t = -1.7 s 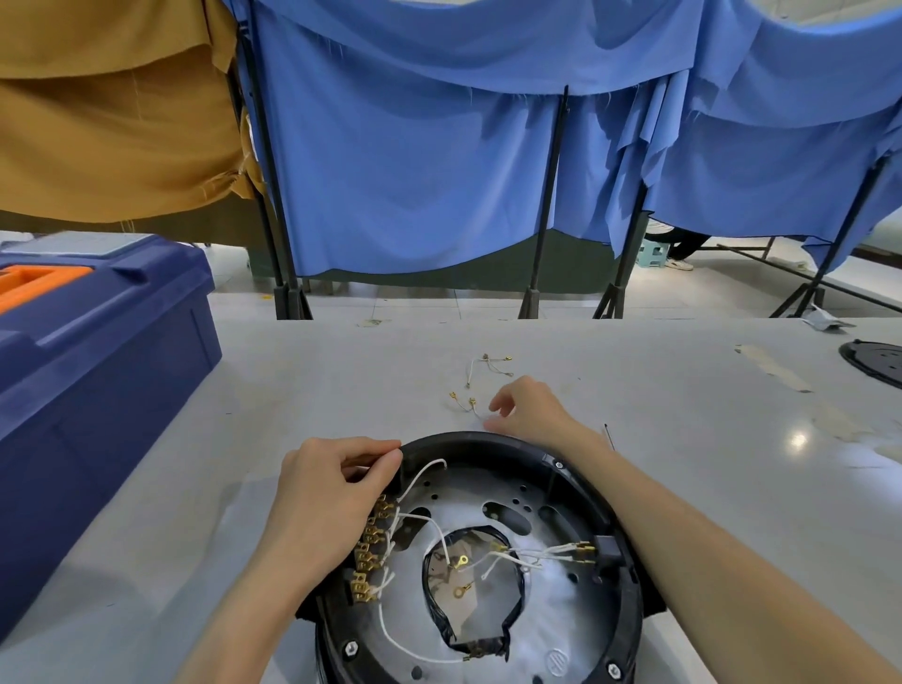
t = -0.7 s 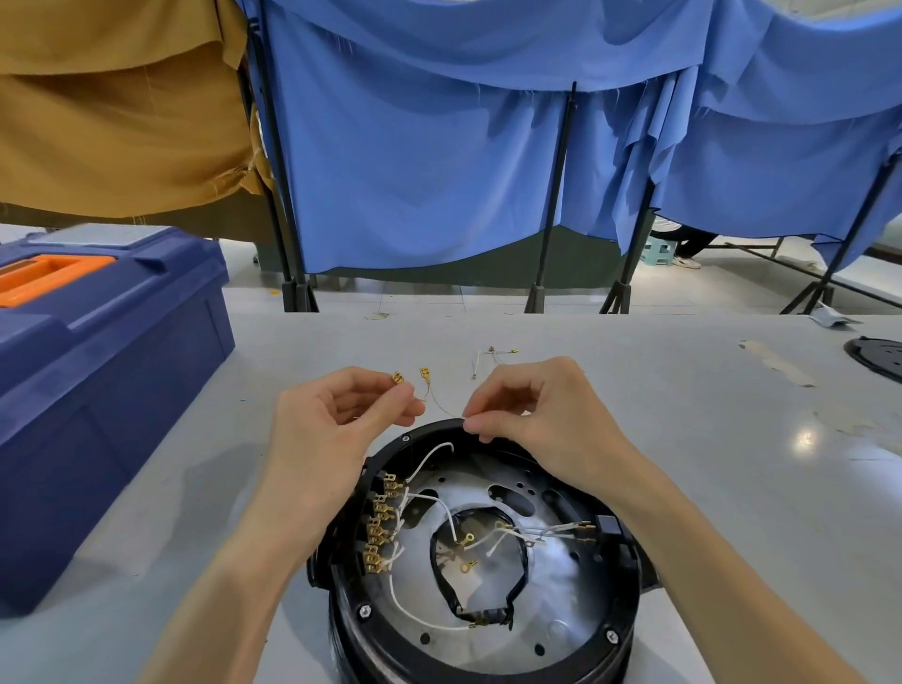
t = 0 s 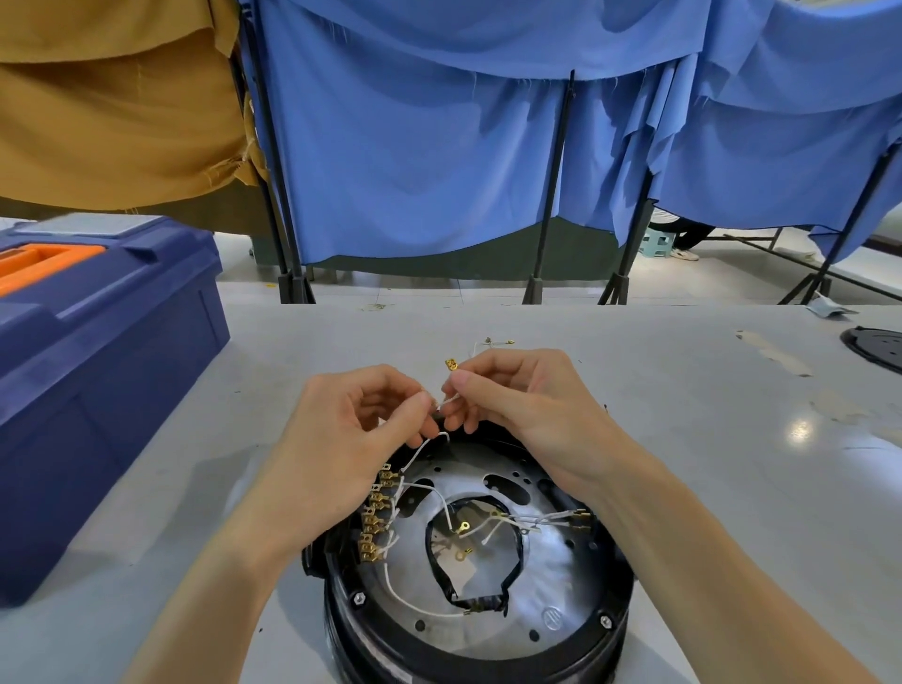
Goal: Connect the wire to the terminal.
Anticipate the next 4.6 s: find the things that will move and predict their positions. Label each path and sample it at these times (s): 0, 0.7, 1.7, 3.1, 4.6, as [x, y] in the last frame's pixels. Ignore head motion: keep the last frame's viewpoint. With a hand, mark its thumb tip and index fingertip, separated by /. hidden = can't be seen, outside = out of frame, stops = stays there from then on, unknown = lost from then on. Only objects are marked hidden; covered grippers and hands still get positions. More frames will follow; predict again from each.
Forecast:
round black appliance base: [472, 547] [475, 552] [477, 558] [480, 562] [485, 561]
white wire with brass terminals: [448, 399] [437, 468] [421, 485] hidden hidden
left hand: [428, 398]/[437, 411] [367, 416]/[369, 441] [362, 455]/[360, 466] [362, 453]/[366, 472] [357, 453]/[350, 495]
right hand: [454, 379]/[445, 392] [429, 463]/[434, 466] [416, 471]/[412, 476] [413, 448]/[398, 460] [395, 476]/[395, 486]

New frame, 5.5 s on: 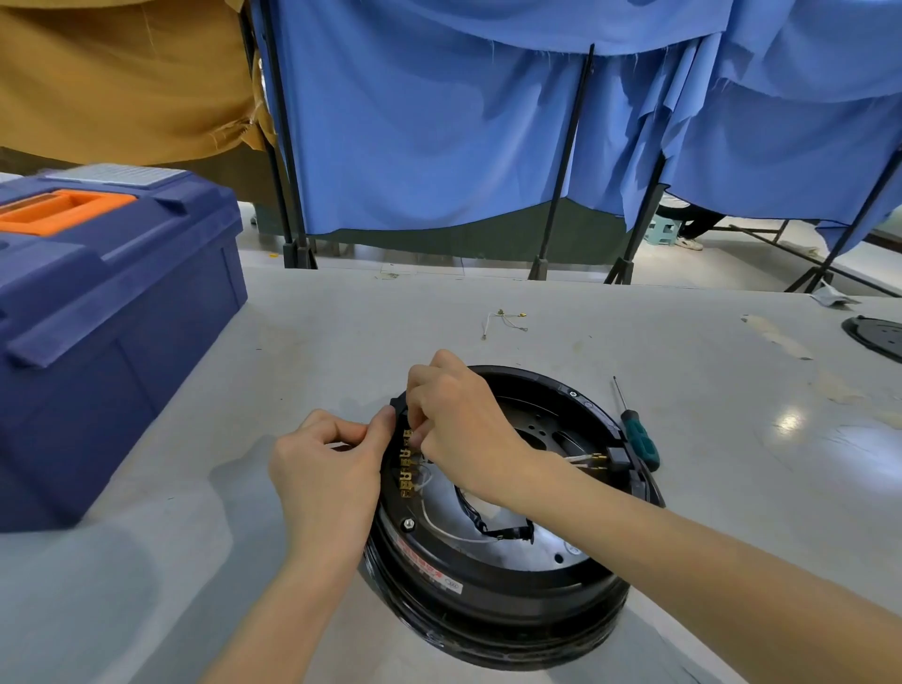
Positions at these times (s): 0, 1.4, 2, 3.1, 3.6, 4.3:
round black appliance base: [505, 505] [499, 497] [500, 482] [500, 482] [500, 482] [500, 497]
white wire with brass terminals: [509, 324] [509, 324] [509, 324] [481, 319] [456, 388] [449, 417]
left hand: [392, 403]/[385, 440] [407, 390]/[402, 383] [403, 355]/[405, 363] [415, 349]/[415, 329] [432, 367]/[435, 368] [421, 386]/[422, 405]
right hand: [426, 420]/[415, 428] [528, 331]/[516, 335] [504, 333]/[498, 323] [500, 337]/[496, 318] [472, 392]/[461, 374] [438, 413]/[446, 415]

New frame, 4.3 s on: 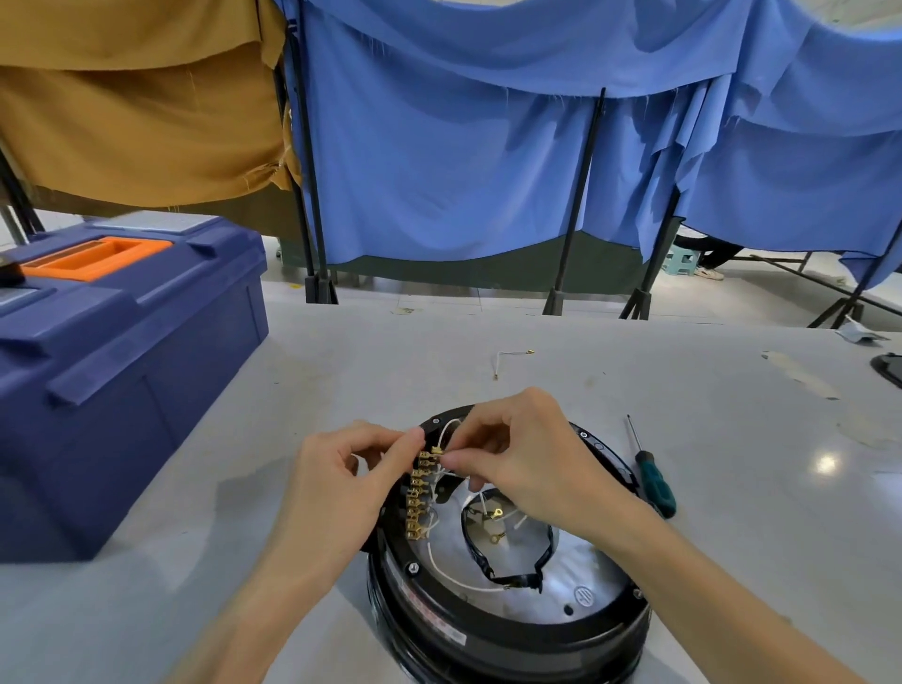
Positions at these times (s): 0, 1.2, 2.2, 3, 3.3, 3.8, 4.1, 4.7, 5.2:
round black appliance base: [507, 543] [508, 546] [511, 552] [510, 552] [509, 553] [508, 554] [506, 550] [506, 525] [504, 508]
white wire with brass terminals: [454, 460] [437, 488] [429, 504] [423, 506] [421, 506] [437, 501] [447, 499] stops
left hand: [425, 429]/[426, 448] [429, 492]/[429, 466] [373, 456]/[376, 518] [380, 471]/[369, 530] [381, 471]/[361, 531] [381, 475]/[359, 534] [394, 453]/[381, 482] [432, 423]/[431, 416] [431, 419]/[433, 418]
right hand: [443, 456]/[450, 458] [441, 486]/[448, 500] [432, 497]/[429, 504] [427, 498]/[431, 505] [421, 495]/[424, 499] [423, 494]/[415, 492] [440, 438]/[458, 451] [525, 369]/[513, 347] [520, 364]/[508, 368]

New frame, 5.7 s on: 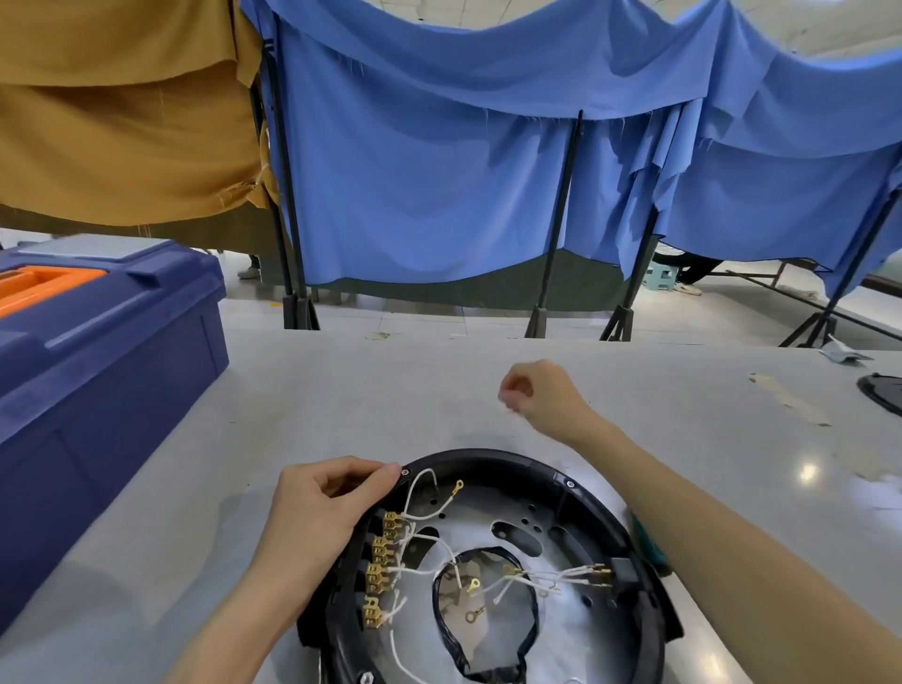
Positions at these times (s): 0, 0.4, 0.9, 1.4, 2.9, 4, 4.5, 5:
round black appliance base: [486, 590] [486, 626] [486, 626] [486, 626] [487, 639] [490, 644] stops
white wire with brass terminals: [513, 406] [496, 501] [442, 559] [477, 594] [398, 612] [386, 616] [387, 615] hidden
left hand: [401, 468]/[404, 469] [406, 479]/[412, 432] [416, 543]/[413, 525] [393, 522]/[407, 528] [364, 539]/[324, 611] [350, 551]/[291, 656] [353, 549]/[295, 652] [347, 557]/[286, 657]
right hand: [506, 395]/[506, 395] [443, 500]/[438, 435] [421, 567]/[434, 511] [435, 568]/[432, 535] [392, 609]/[400, 615] [390, 608]/[393, 615] [387, 606]/[389, 611] [392, 590]/[378, 600]

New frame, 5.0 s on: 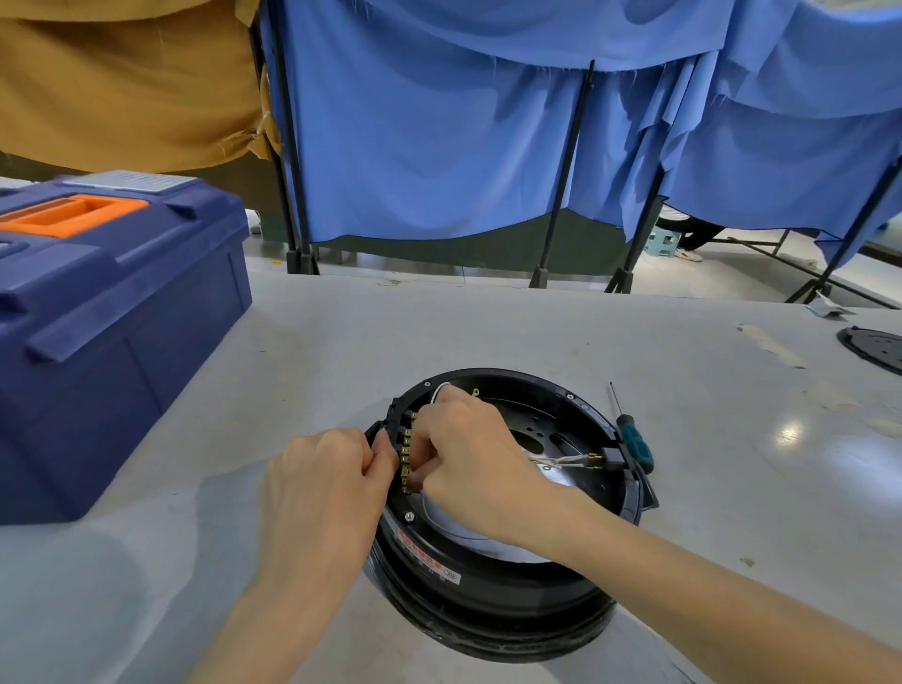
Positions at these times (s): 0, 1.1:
round black appliance base: [500, 505] [477, 458]
left hand: [387, 437]/[348, 493] [373, 406]/[371, 404]
right hand: [422, 465]/[414, 465] [561, 400]/[537, 357]

